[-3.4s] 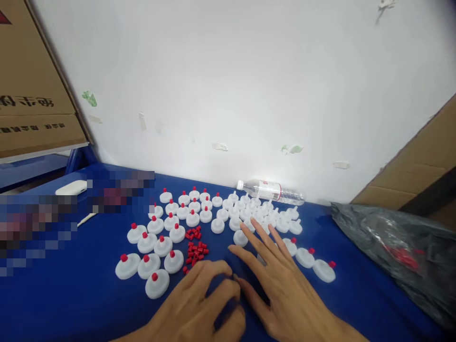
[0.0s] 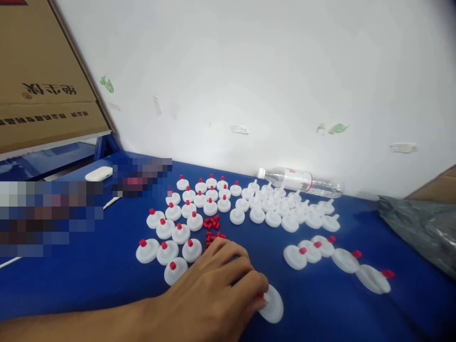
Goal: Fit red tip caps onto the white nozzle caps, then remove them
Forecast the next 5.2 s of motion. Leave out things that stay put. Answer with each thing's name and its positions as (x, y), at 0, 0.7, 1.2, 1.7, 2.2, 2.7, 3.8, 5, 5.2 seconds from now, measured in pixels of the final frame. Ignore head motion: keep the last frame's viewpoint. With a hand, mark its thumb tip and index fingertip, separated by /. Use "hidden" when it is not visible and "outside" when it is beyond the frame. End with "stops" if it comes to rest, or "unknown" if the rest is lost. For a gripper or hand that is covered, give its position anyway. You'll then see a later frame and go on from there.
white nozzle cap: (271, 304) (273, 305) (272, 299) (271, 297) (275, 303) (274, 300) (267, 301) (281, 328) (283, 331)
red tip cap: (261, 297) (263, 295) (259, 289) (258, 287) (259, 290) (258, 288) outside (262, 319) (264, 314)
left hand: (264, 291)/(266, 298) (264, 295)/(266, 303) (258, 284)/(266, 295) (253, 283)/(263, 295) (254, 288)/(267, 301) (253, 284)/(267, 299) (270, 340)/(277, 271) unknown

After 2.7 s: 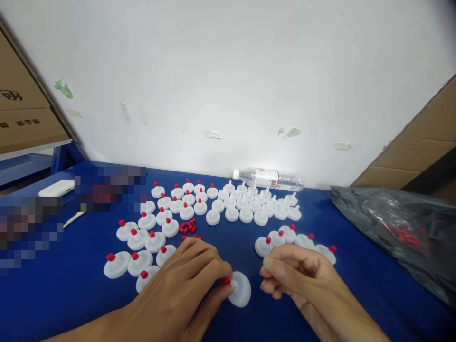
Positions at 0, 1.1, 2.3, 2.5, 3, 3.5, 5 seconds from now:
white nozzle cap: (239, 289) (232, 291) (245, 312) (244, 314) (244, 289) (261, 254) (272, 244)
red tip cap: (225, 281) (237, 328) (228, 308) (228, 302) (248, 283) (267, 246) (277, 237)
white nozzle cap with red tip: (264, 246) (264, 246) (264, 246) (264, 246) (269, 245) (274, 244) (304, 249)
left hand: (221, 279)/(233, 289) (237, 325)/(240, 262) unknown
right hand: (267, 254)/(260, 269) outside/(228, 282) outside/(227, 315) (234, 334)/(226, 303) (249, 288)/(237, 270) (271, 252)/(262, 236) (265, 283)/(248, 279)

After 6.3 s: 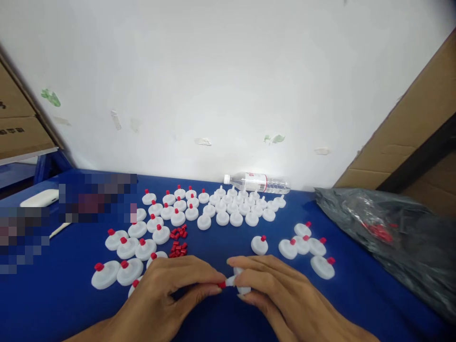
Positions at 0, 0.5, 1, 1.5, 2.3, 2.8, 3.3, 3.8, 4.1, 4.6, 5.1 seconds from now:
white nozzle cap: (241, 281) (241, 288) (241, 295) (271, 223) stops
red tip cap: (222, 284) (221, 314) (226, 290) (270, 216) (272, 217) stops
white nozzle cap: hidden hidden hidden hidden hidden (281, 208) (250, 263) (244, 279) (245, 285) (238, 297) (232, 310)
red tip cap: hidden hidden hidden hidden hidden hidden (217, 270) (221, 285) (223, 291) (221, 306) (248, 261)
left hand: (224, 274)/(229, 284) (219, 315)/(228, 331) (216, 288)/(233, 284) (198, 263)/(215, 254) (171, 259)/(189, 249) (172, 255)/(199, 255) (188, 283)/(224, 290) (197, 294)/(218, 308) (205, 286)/(223, 283) (206, 306)/(224, 307) (204, 294)/(228, 293)

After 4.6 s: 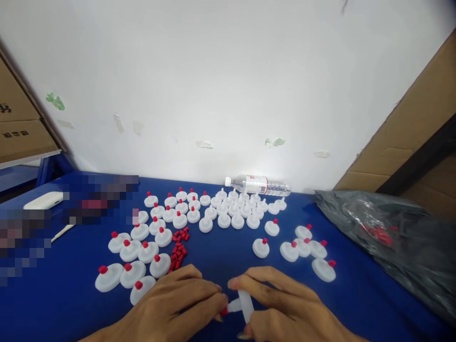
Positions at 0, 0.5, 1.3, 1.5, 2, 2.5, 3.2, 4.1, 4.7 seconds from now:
white nozzle cap: (242, 301) (236, 313) (280, 218) stops
red tip cap: (224, 310) (251, 265) (284, 211) stops
white nozzle cap: (281, 204) (281, 204) (281, 204) (281, 204) (281, 203) (294, 224) (241, 267) (243, 300) (248, 281)
red tip cap: hidden hidden hidden hidden hidden hidden (213, 263) (223, 308) (230, 283)
left hand: (211, 309)/(228, 310) (208, 297)/(232, 296) (196, 243)/(199, 235) (194, 245)/(192, 241) (189, 245)/(189, 241) (181, 247)/(196, 253) (197, 266)/(225, 249) (208, 302)/(222, 310) (209, 277)/(222, 271)

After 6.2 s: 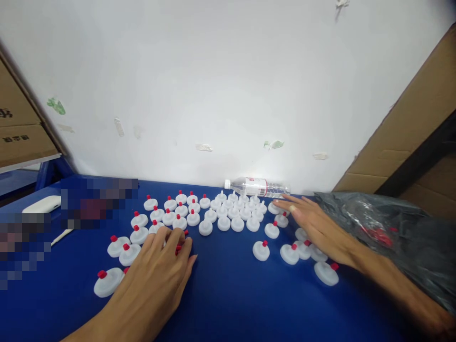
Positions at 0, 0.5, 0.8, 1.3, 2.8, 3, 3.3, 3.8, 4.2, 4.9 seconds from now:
white nozzle cap: (274, 208) (278, 219) (266, 249) (251, 263) hidden hidden hidden (294, 203) (292, 216) (293, 216)
left hand: (186, 251)/(185, 244) (181, 257)/(196, 267) (184, 262)/(199, 273) (181, 266)/(216, 264) unknown
right hand: (290, 211)/(272, 203) (277, 228)/(275, 217) (269, 253)/(258, 247) (255, 277)/(249, 275) unknown

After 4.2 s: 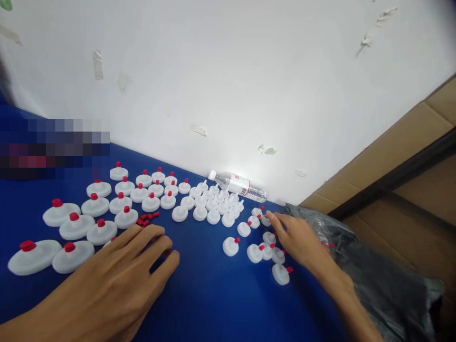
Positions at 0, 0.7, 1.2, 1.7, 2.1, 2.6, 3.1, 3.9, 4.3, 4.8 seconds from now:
white nozzle cap: (228, 219) (231, 217) (211, 269) (204, 291) (200, 290) (237, 221) (231, 222) stops
red tip cap: hidden hidden (189, 266) (185, 286) (187, 285) (244, 211) (242, 213) (239, 215) stops
white nozzle cap: hidden hidden (248, 204) (248, 204) (248, 204) (248, 204) (248, 204) (245, 201) (238, 236) (216, 271)
left hand: (147, 265)/(172, 261) (165, 303)/(189, 273) (162, 260)/(188, 259) (182, 279)/(183, 284) (184, 274)/(181, 290) (165, 229)/(162, 222) (162, 232)/(160, 230) (162, 241)/(180, 251) (151, 245)/(183, 244) (162, 269)/(190, 272)
right hand: (268, 213)/(267, 224) (237, 235)/(231, 215) (218, 281)/(208, 263) (215, 308)/(199, 317) (205, 301)/(193, 309) (242, 235)/(233, 215) (246, 230)/(231, 220) (245, 203)/(236, 202) (236, 246)/(214, 237) (211, 283)/(202, 270)

